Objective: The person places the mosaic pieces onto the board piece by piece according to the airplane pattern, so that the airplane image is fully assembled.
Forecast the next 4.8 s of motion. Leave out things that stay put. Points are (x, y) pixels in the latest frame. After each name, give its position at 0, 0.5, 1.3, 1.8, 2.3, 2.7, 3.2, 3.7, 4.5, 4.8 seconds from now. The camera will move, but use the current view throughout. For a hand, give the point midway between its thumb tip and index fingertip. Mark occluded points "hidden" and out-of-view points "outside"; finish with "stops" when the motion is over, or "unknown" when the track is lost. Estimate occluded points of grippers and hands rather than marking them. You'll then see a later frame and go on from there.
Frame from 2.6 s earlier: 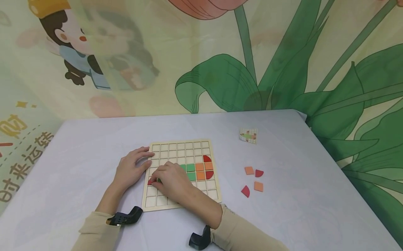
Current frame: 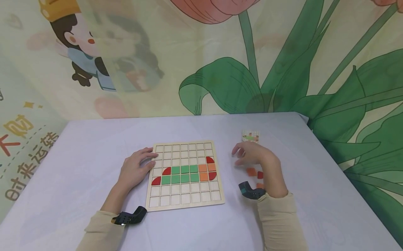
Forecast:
orange square tile: (251, 172) (251, 172) (251, 172) (252, 173) (241, 168) (233, 161) (227, 158) (220, 152) (187, 157) (184, 159)
right hand: (233, 160) (214, 161) (238, 164) (246, 167) (236, 162) (230, 160) (224, 158) (218, 153) (186, 157) (183, 159)

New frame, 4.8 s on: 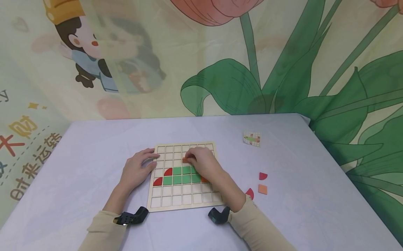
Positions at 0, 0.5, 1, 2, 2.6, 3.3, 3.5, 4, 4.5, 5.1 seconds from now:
red quarter-circle tile: (250, 193) (250, 193) (250, 193) (250, 193) (250, 193) (250, 193) (250, 193) (251, 193) (251, 192) (238, 179)
right hand: (185, 160) (184, 160) (185, 160) (185, 163) (203, 159) (238, 173) (238, 174) (239, 174) (238, 173) (232, 164)

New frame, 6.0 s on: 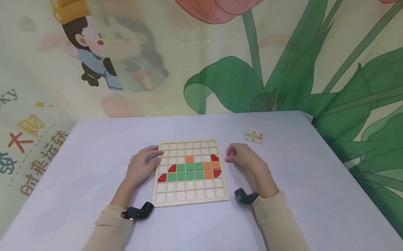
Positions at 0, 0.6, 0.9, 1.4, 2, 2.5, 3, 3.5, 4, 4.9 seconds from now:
red quarter-circle tile: (229, 155) (227, 154) (229, 154) (227, 154) (225, 153) (223, 149) (215, 140) (193, 147) (189, 152) (189, 153)
right hand: (226, 158) (225, 156) (225, 157) (224, 157) (222, 155) (221, 153) (212, 137) (192, 147) (189, 151) (189, 153)

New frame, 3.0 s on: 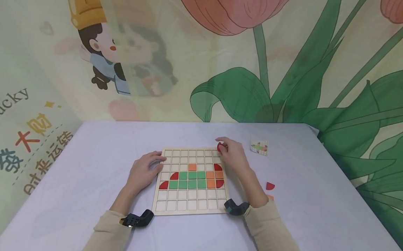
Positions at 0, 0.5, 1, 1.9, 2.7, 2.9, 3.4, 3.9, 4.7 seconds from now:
red quarter-circle tile: (220, 148) (197, 155) (192, 159) stops
orange square tile: (271, 198) (271, 198) (271, 198) (271, 198) (271, 198) (271, 198) (269, 197) (268, 196) (237, 167)
right hand: (217, 145) (197, 154) (193, 158) (192, 160) (193, 162) (201, 158) (258, 167) (264, 178) (241, 159)

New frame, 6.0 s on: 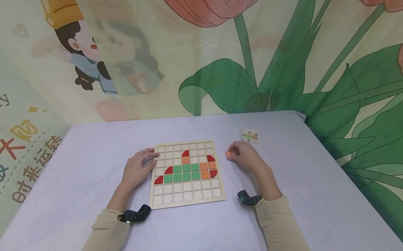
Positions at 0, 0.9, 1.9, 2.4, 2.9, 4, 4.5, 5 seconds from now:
orange square tile: (230, 154) (225, 151) (204, 157) (198, 163) (196, 165) (189, 172) (187, 178) (188, 183)
right hand: (227, 155) (224, 152) (204, 157) (197, 162) (195, 164) (189, 170) (188, 176) (187, 181)

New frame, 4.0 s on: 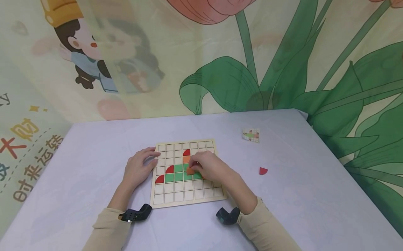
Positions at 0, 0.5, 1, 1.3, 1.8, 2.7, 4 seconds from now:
orange square tile: (190, 171) (188, 177) (189, 182) stops
right hand: (190, 170) (189, 175) (188, 180) (188, 182) (186, 186) (214, 166) (251, 167)

